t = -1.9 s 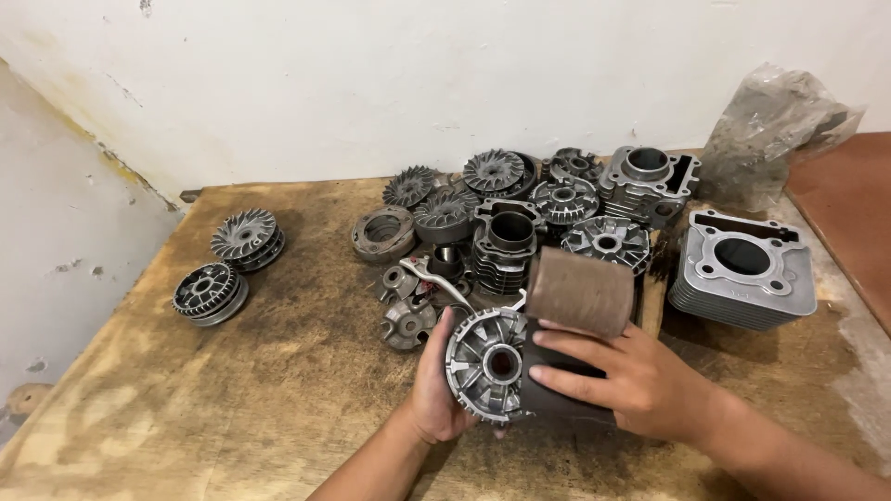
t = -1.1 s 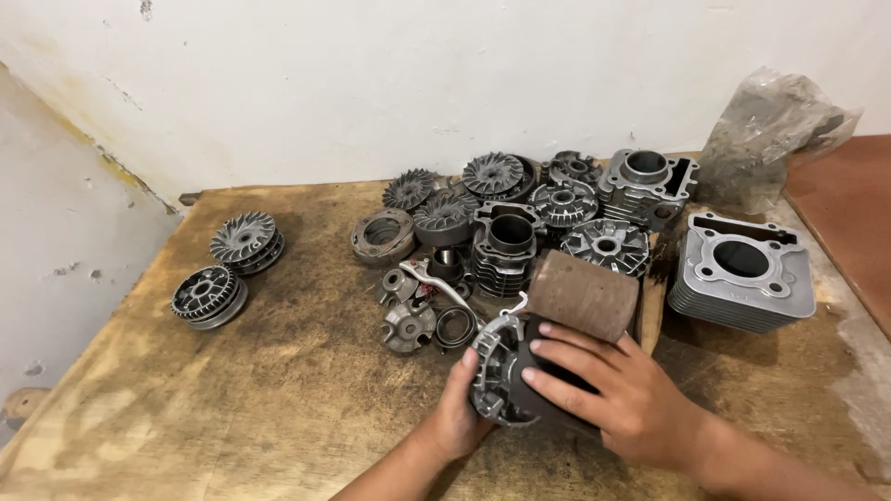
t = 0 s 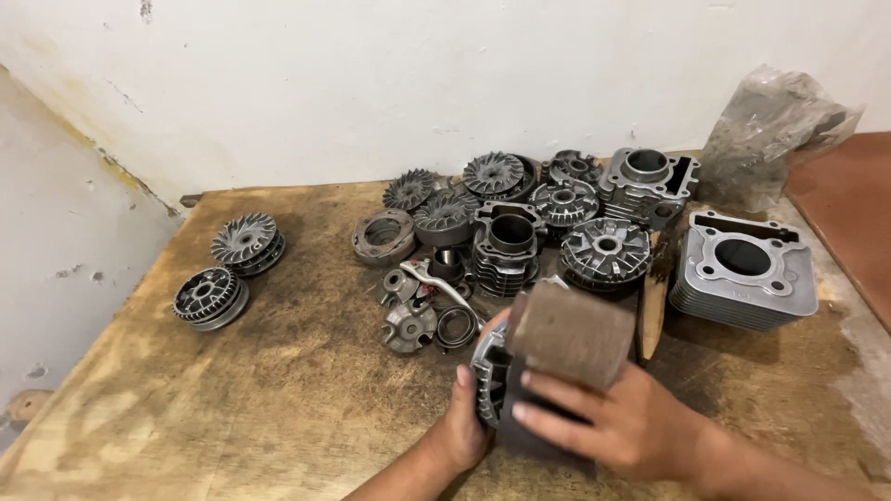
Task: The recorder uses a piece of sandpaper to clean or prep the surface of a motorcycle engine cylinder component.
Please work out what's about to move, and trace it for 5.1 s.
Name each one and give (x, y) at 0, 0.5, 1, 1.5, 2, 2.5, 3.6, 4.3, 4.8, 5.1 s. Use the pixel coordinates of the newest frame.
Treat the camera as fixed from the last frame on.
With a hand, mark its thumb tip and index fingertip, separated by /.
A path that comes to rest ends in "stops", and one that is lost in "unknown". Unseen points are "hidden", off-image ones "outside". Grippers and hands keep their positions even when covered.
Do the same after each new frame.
curled roll of dark sandpaper: (564, 369) (574, 346) (570, 376) (568, 386) (572, 375) (582, 354) (573, 394) (573, 387) (583, 363) (575, 381)
left hand: (465, 366)/(521, 312) (476, 379)/(513, 302) (484, 397)/(512, 304) (485, 392)/(512, 305) (484, 387)/(519, 305) (487, 387)/(516, 306) (487, 391)/(508, 307) (489, 397)/(514, 309) (488, 393)/(512, 307) (482, 394)/(515, 308)
right hand: (544, 429)/(520, 412) (554, 415)/(524, 390) (538, 472)/(509, 435) (545, 467)/(512, 443) (532, 433)/(513, 419) (562, 413)/(522, 392) (537, 450)/(516, 442) (536, 458)/(513, 439) (537, 422)/(523, 405) (544, 456)/(517, 433)

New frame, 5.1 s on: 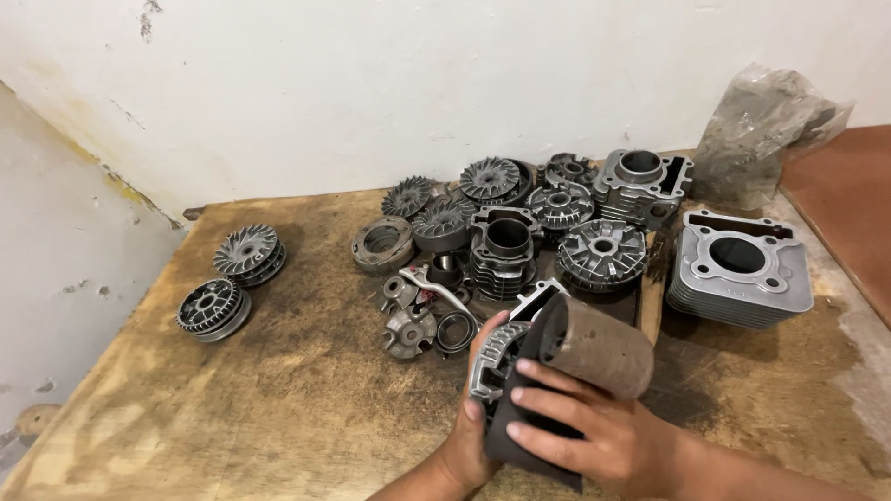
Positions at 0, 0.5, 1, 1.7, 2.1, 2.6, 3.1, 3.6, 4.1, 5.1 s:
curled roll of dark sandpaper: (571, 381) (581, 346) (574, 362) (577, 370) (573, 370) (564, 389) (582, 343) (577, 351) (559, 379) (577, 353)
left hand: (475, 396)/(509, 311) (470, 384)/(511, 310) (478, 390)/(511, 311) (482, 406)/(513, 315) (482, 401)/(513, 315) (469, 396)/(514, 317) (467, 375)/(524, 316) (477, 378)/(525, 315) (476, 383)/(519, 312) (483, 387)/(502, 304)
right hand: (541, 457)/(514, 435) (562, 400)/(525, 387) (551, 425)/(516, 420) (555, 438)/(518, 420) (534, 436)/(513, 425) (538, 466)/(512, 449) (549, 401)/(531, 388) (551, 396)/(519, 397) (535, 444)/(511, 431) (533, 417)/(520, 385)

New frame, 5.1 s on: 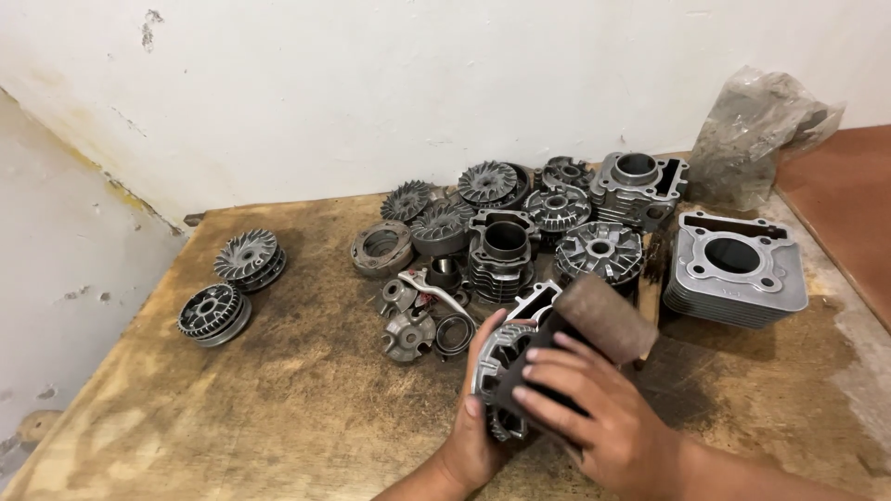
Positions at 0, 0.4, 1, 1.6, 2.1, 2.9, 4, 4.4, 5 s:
curled roll of dark sandpaper: (575, 354) (572, 363) (571, 363) (561, 382) (564, 383) (565, 387) (562, 381) (571, 374) (605, 313)
left hand: (481, 388)/(500, 306) (474, 403)/(502, 312) (457, 425)/(493, 313) (457, 407)/(497, 314) (468, 407)/(510, 319) (462, 411)/(506, 317) (466, 400)/(502, 315) (468, 401)/(512, 314) (457, 388)/(493, 308)
right hand: (533, 419)/(518, 386) (558, 417)/(516, 401) (561, 413)/(512, 402) (520, 471)/(504, 440) (530, 457)/(512, 438) (529, 480)/(508, 439) (530, 470)/(507, 439) (533, 457)/(513, 427) (566, 369)/(553, 341)

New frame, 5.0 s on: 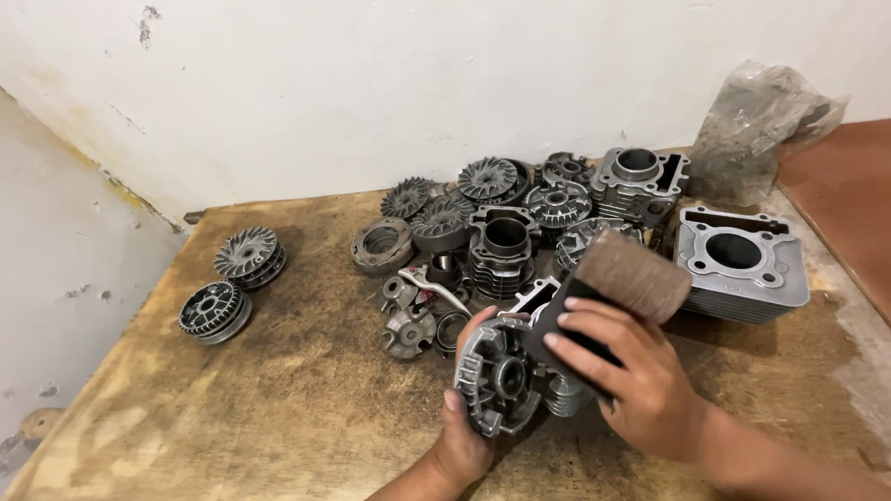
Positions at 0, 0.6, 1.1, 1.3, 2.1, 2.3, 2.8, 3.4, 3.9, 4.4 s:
round finned metal variator pulley: (498, 377) (491, 382) (498, 374) (495, 380) (475, 355) (477, 350) (484, 357) (474, 357) (468, 366) (473, 370)
curled roll of dark sandpaper: (604, 309) (576, 349) (571, 378) (568, 359) (595, 297) (582, 325) (569, 354) (561, 353) (548, 385) (557, 371)
left hand: (455, 385)/(492, 305) (470, 400)/(500, 312) (493, 413)/(515, 317) (490, 422)/(502, 316) (413, 335)/(469, 292) (427, 327)/(483, 292) (438, 332)/(498, 292) (418, 345)/(480, 294) (430, 369)/(467, 302) (437, 373)/(468, 305)
right hand: (565, 365)/(551, 337) (544, 411)/(520, 386) (543, 472)/(514, 424) (551, 433)/(515, 401) (603, 369)/(544, 328) (561, 386)/(538, 363) (547, 415)/(526, 406) (548, 413)/(520, 398) (535, 454)/(508, 449) (544, 436)/(516, 419)

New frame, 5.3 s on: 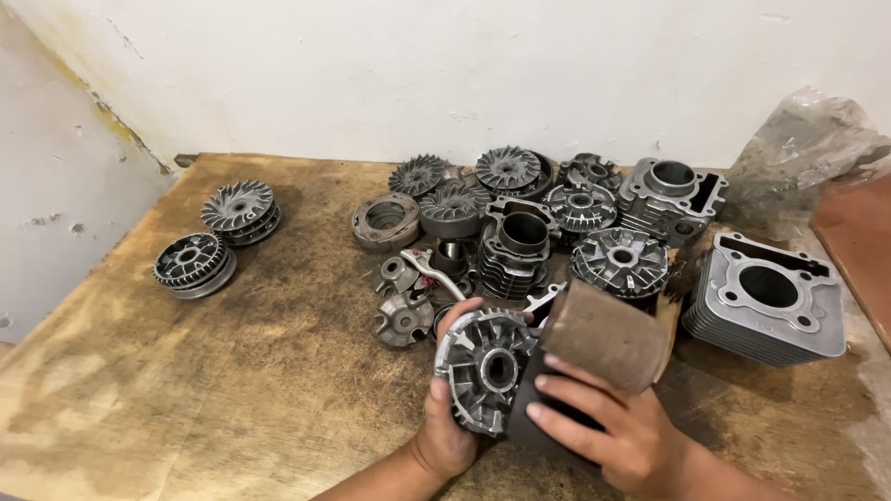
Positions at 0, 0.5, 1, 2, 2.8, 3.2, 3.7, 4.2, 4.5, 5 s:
curled roll of dark sandpaper: (588, 365) (580, 367) (571, 392) (601, 366) (586, 368) (581, 371) (579, 368) (582, 374) (588, 363) (584, 358)
left hand: (449, 373)/(481, 298) (483, 403)/(475, 304) (465, 412)/(477, 315) (451, 311)/(511, 325) (453, 313)/(527, 335) (452, 312)/(529, 333) (449, 313)/(527, 330) (453, 315)/(523, 330) (445, 316)/(515, 325) (457, 321)/(529, 321)
right hand: (557, 434)/(533, 409) (540, 435)/(527, 414) (548, 485)/(516, 442) (568, 424)/(546, 416) (541, 425)/(527, 412) (552, 442)/(526, 424) (536, 428)/(523, 420) (555, 441)/(531, 429) (549, 417)/(534, 409) (584, 410)/(545, 402)

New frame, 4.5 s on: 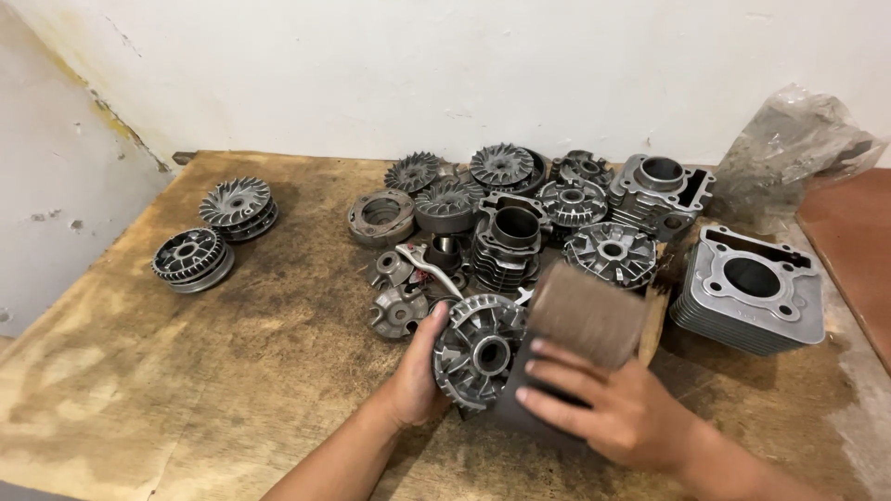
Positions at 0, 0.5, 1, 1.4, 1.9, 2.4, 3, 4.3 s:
round finned metal variator pulley: (482, 352) (487, 358) (495, 363) (504, 376) (501, 384) (500, 371) (501, 365) (488, 370)
curled roll of dark sandpaper: (574, 348) (571, 344) (621, 314) (605, 322) (594, 352) (573, 387) (567, 389) (563, 367)
left hand: (435, 303)/(505, 313) (447, 307)/(517, 309) (453, 315)/(527, 320) (465, 338)/(538, 335) (491, 380)/(546, 327) (488, 375)/(550, 328) (485, 373)/(536, 326) (458, 354)/(512, 304)
right hand: (536, 400)/(522, 393) (570, 394)/(532, 386) (562, 362)/(560, 344) (554, 377)/(542, 363) (538, 422)/(522, 393) (517, 437)/(507, 422) (525, 453)/(504, 434) (516, 410)/(498, 414)

